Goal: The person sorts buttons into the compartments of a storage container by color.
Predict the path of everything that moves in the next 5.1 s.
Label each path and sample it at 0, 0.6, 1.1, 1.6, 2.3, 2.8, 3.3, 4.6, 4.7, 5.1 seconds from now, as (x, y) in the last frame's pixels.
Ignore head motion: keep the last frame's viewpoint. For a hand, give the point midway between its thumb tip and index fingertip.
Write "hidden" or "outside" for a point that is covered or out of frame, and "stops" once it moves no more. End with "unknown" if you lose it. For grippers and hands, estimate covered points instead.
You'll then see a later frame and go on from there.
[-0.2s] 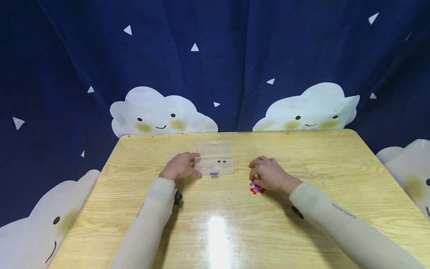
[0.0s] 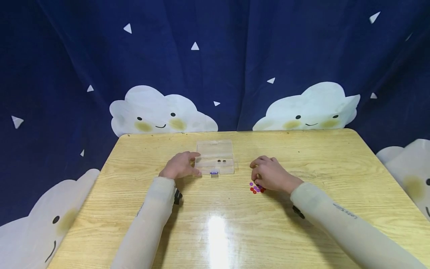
right hand: (256, 182) (257, 182) (257, 181) (256, 181) (255, 181) (254, 180) (256, 175) (239, 154) (238, 153) (232, 151)

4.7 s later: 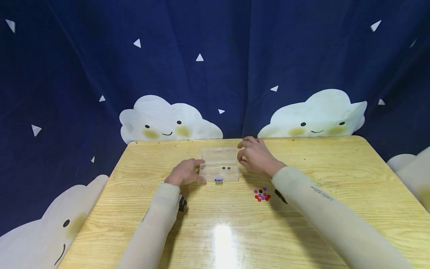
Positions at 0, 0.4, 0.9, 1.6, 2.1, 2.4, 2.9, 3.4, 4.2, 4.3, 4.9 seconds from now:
right hand: (242, 160) (237, 159) (233, 161) (224, 164) (226, 164) (227, 164) (226, 165) (228, 163) (248, 156) (251, 156) (256, 164)

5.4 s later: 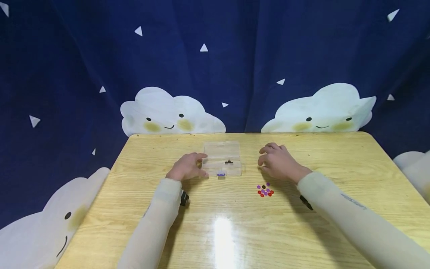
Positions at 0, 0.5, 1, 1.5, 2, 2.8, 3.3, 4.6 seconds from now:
right hand: (262, 166) (262, 174) (263, 184) (266, 184) (264, 185) (267, 185) (266, 182) (262, 176)

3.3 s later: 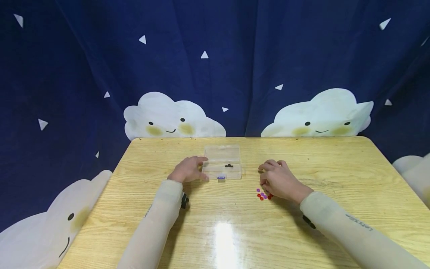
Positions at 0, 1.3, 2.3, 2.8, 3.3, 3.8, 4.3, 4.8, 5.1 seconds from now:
right hand: (265, 185) (262, 179) (255, 170) (255, 163) (245, 157) (236, 159) (229, 162) stops

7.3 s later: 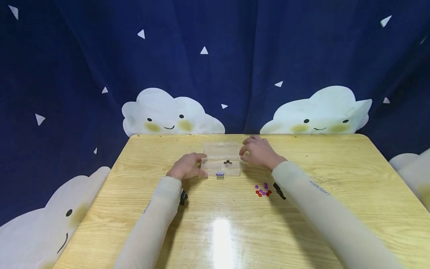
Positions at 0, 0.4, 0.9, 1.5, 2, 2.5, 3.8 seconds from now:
right hand: (242, 156) (250, 158) (262, 169) (266, 181) (266, 183) stops

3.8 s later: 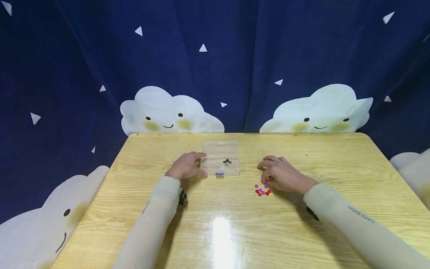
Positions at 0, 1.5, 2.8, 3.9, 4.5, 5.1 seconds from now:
purple button: (265, 182) (249, 164) hidden (215, 164) stops
right hand: (267, 183) (250, 165) (226, 162) (215, 163) stops

